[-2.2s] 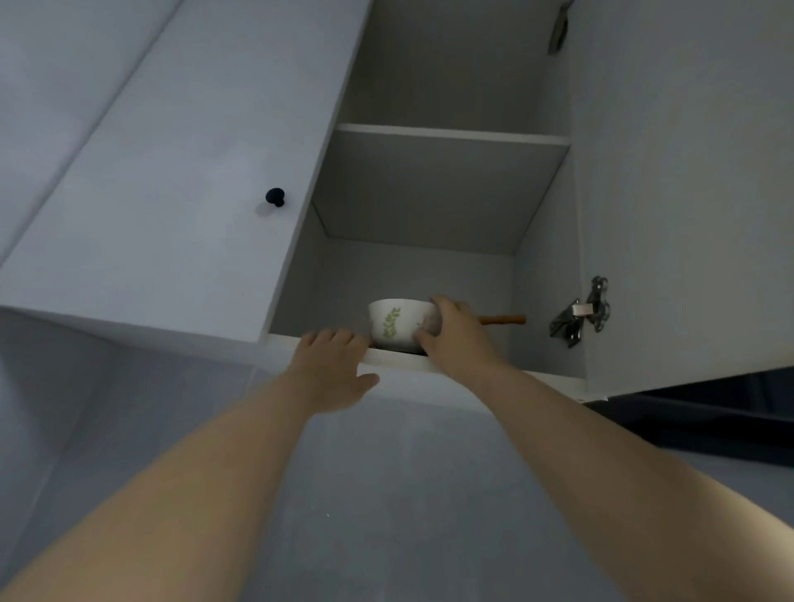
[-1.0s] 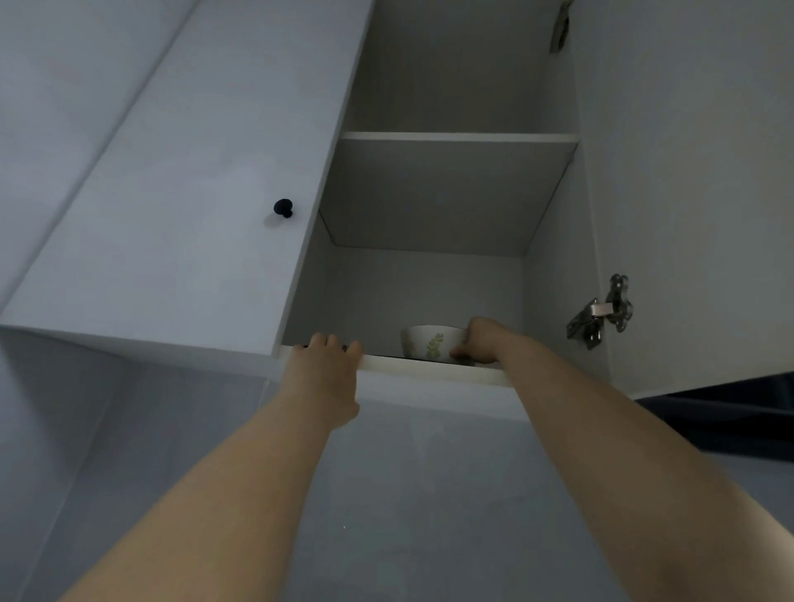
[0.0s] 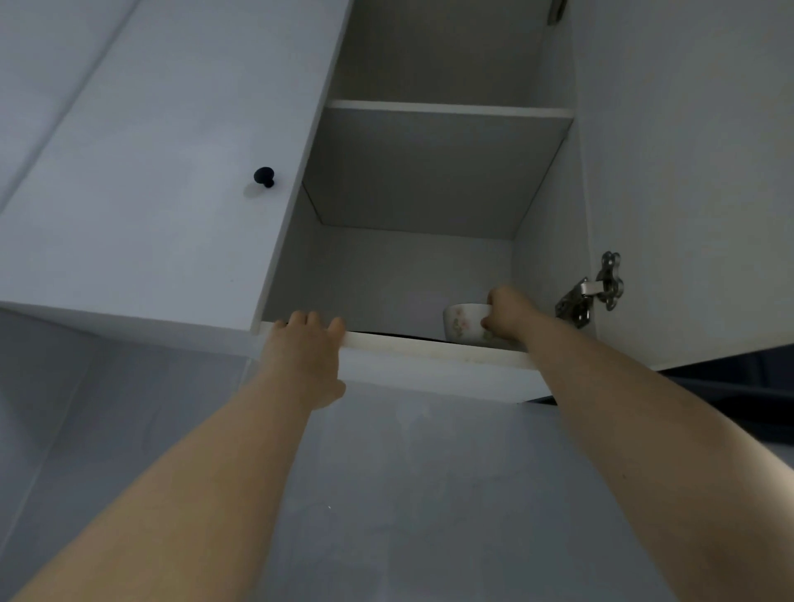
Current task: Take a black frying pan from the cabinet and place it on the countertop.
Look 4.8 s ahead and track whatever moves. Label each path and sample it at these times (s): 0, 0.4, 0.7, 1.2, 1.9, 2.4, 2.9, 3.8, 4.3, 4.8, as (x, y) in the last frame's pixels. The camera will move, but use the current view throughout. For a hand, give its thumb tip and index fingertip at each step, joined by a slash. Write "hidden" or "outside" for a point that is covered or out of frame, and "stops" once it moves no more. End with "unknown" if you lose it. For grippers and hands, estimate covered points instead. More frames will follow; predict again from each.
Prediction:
white floral bowl: (474, 324) (488, 329) (486, 330) (477, 335) (483, 337) (513, 337) stops
white cabinet door with black knob: (180, 143) (180, 143) (180, 143) (180, 143) (180, 143) (196, 108) (128, 27) outside outside outside
left hand: (345, 372)/(337, 321) (343, 370)/(338, 323) (336, 366)/(336, 322) (361, 350)/(368, 324) (297, 321)/(317, 290) (266, 306)/(233, 264) (151, 229)/(116, 223) outside outside (211, 305)/(228, 285)
right hand: (489, 322)/(492, 315) (507, 333)/(511, 320) (511, 330)/(510, 320) (503, 322)/(497, 323) (504, 320)/(508, 319) (345, 295)/(357, 317) (172, 255)/(136, 240) outside outside (329, 264)/(340, 268)

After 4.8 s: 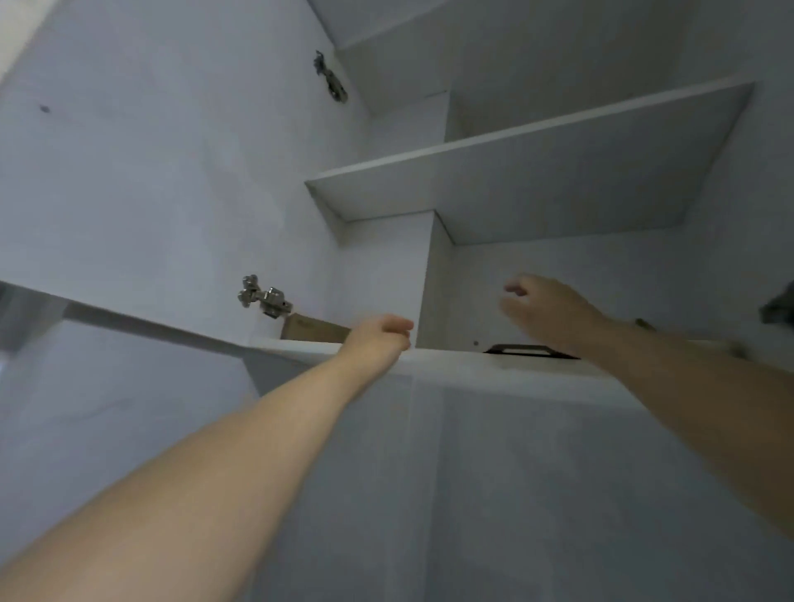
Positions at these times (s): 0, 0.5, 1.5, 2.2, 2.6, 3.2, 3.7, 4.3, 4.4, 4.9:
flat black frying pan: (531, 353) (553, 357) (549, 346) (635, 373) hidden hidden hidden hidden hidden hidden
left hand: (405, 342)/(412, 324) (494, 340)/(490, 352) (492, 313)/(501, 328) (510, 385)/(517, 355) outside/(724, 559) unknown
right hand: (495, 299)/(501, 298) (585, 335)/(575, 339) (564, 330)/(577, 349) (697, 380)/(673, 380) outside unknown

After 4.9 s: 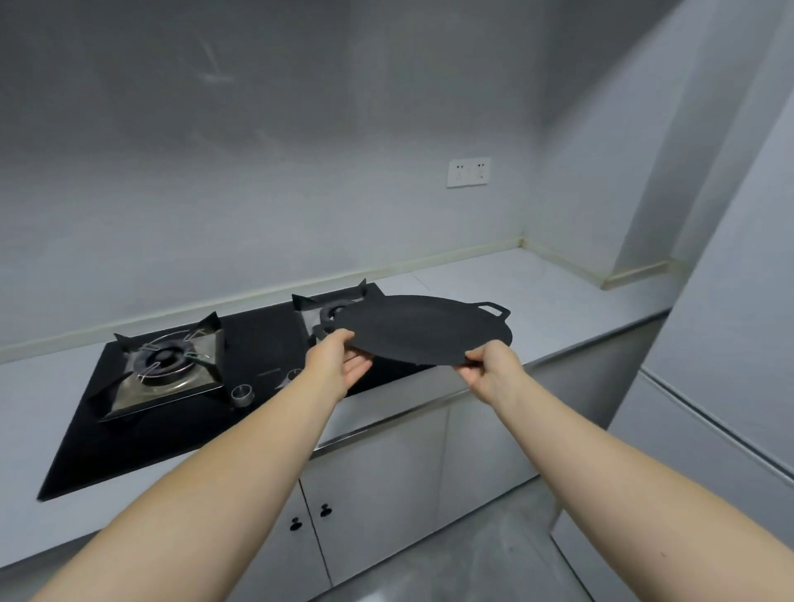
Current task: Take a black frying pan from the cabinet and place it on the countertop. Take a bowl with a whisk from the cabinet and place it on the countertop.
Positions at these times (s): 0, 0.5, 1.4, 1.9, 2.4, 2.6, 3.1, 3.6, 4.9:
flat black frying pan: (422, 329) (474, 271) (512, 267) (512, 271) (510, 280) (509, 281) (511, 284) (511, 284) hidden
left hand: (358, 334)/(359, 332) (450, 279)/(455, 275) (483, 278)/(485, 272) (484, 282)/(486, 278) (483, 293)/(483, 296) (481, 294)/(473, 302) (487, 292)/(479, 299) (476, 277)/(473, 268) outside
right hand: (470, 368)/(464, 341) (521, 291)/(514, 273) (539, 285)/(534, 279) (531, 293)/(529, 291) (536, 294)/(529, 304) (537, 295)/(531, 306) (537, 299)/(536, 311) (507, 274)/(503, 274) outside

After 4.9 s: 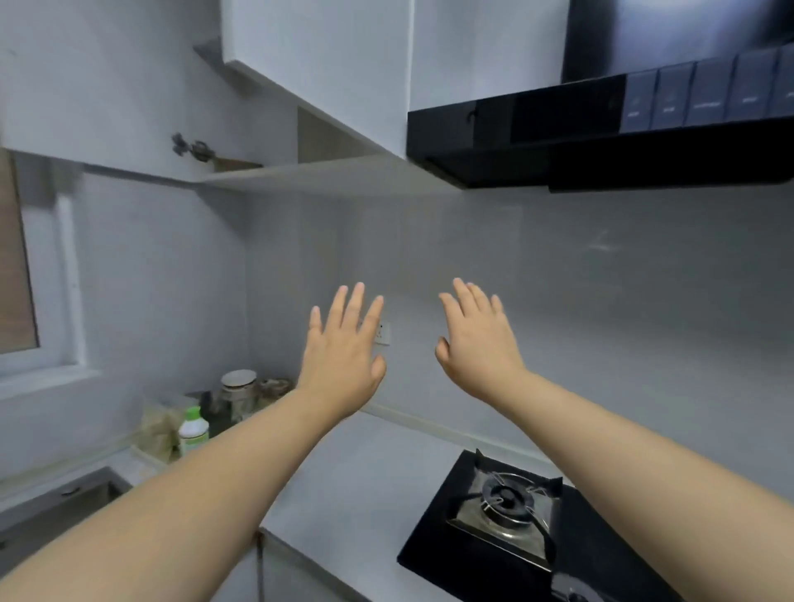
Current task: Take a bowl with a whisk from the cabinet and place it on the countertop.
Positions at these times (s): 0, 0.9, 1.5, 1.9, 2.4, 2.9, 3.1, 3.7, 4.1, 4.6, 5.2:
white floral bowl: hidden (330, 144) (373, 149) (392, 152) (394, 149) (373, 146) (360, 142) (323, 124) (296, 138) (284, 154) (285, 223)
whisk with orange handle: hidden (328, 133) hidden hidden hidden (357, 133) (340, 126) hidden hidden hidden (276, 198)
left hand: (382, 347)/(376, 287) (255, 214)/(258, 190) (308, 174)/(304, 147) (327, 156)/(325, 131) (327, 156)/(330, 134) (324, 149)/(326, 133) (315, 133)/(316, 125) (289, 112)/(301, 125) (272, 116)/(285, 139) (260, 140)/(276, 153) (261, 203)/(274, 214)
right hand: (441, 334)/(445, 289) (300, 208)/(301, 175) (341, 145)/(353, 131) (380, 147)/(390, 137) (390, 146)/(389, 145) (371, 145)/(370, 140) (358, 137)/(357, 131) (319, 116)/(318, 111) (288, 130)/(289, 124) (265, 123)/(279, 135) (290, 178)/(308, 190)

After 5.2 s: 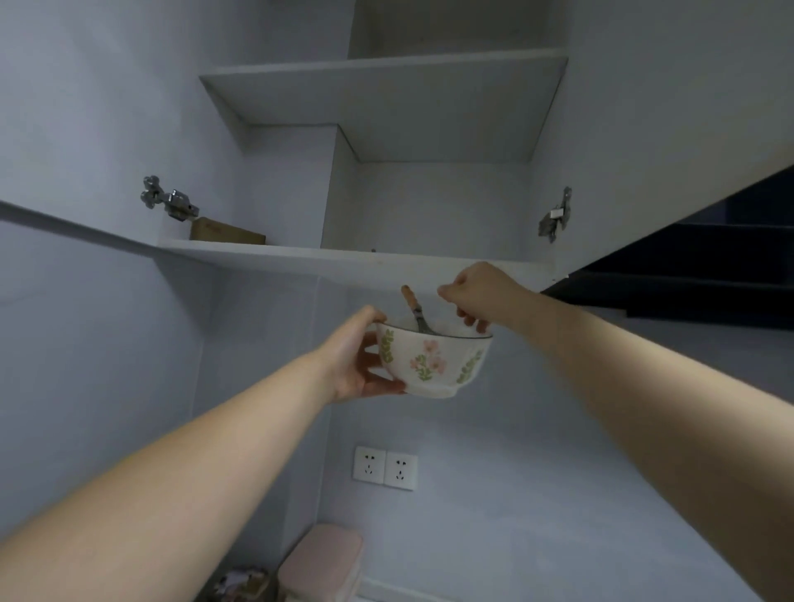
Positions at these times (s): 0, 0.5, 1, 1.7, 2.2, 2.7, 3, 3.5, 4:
white floral bowl: (432, 360) (559, 545) outside hidden outside outside outside outside outside
whisk with orange handle: (419, 317) (542, 469) outside hidden outside outside outside outside outside
left hand: (393, 322)/(405, 340) (477, 465)/(504, 487) outside outside outside outside outside outside outside
right hand: (438, 287)/(452, 305) (521, 407)/(553, 445) outside unknown

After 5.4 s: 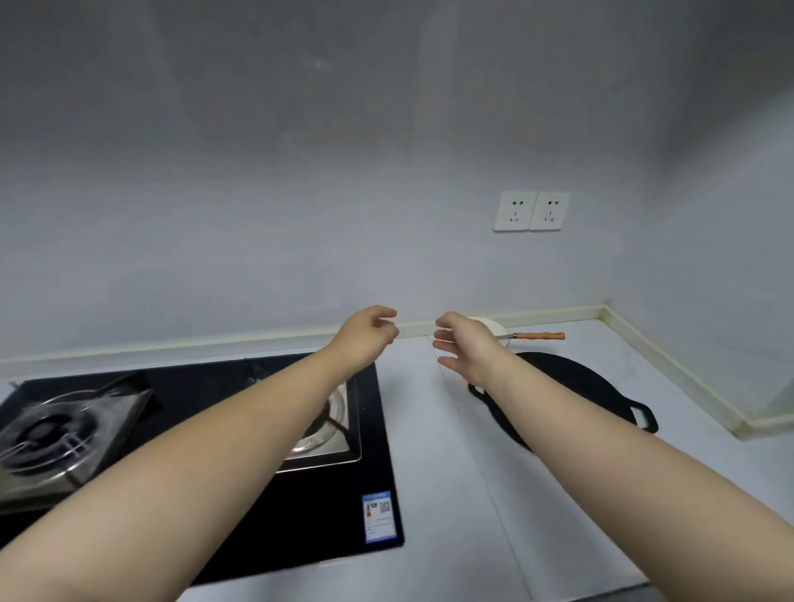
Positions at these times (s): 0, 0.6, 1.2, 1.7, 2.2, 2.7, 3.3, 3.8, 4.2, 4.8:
left hand: (394, 327)/(396, 314) outside unknown
right hand: (436, 323)/(433, 327) outside unknown

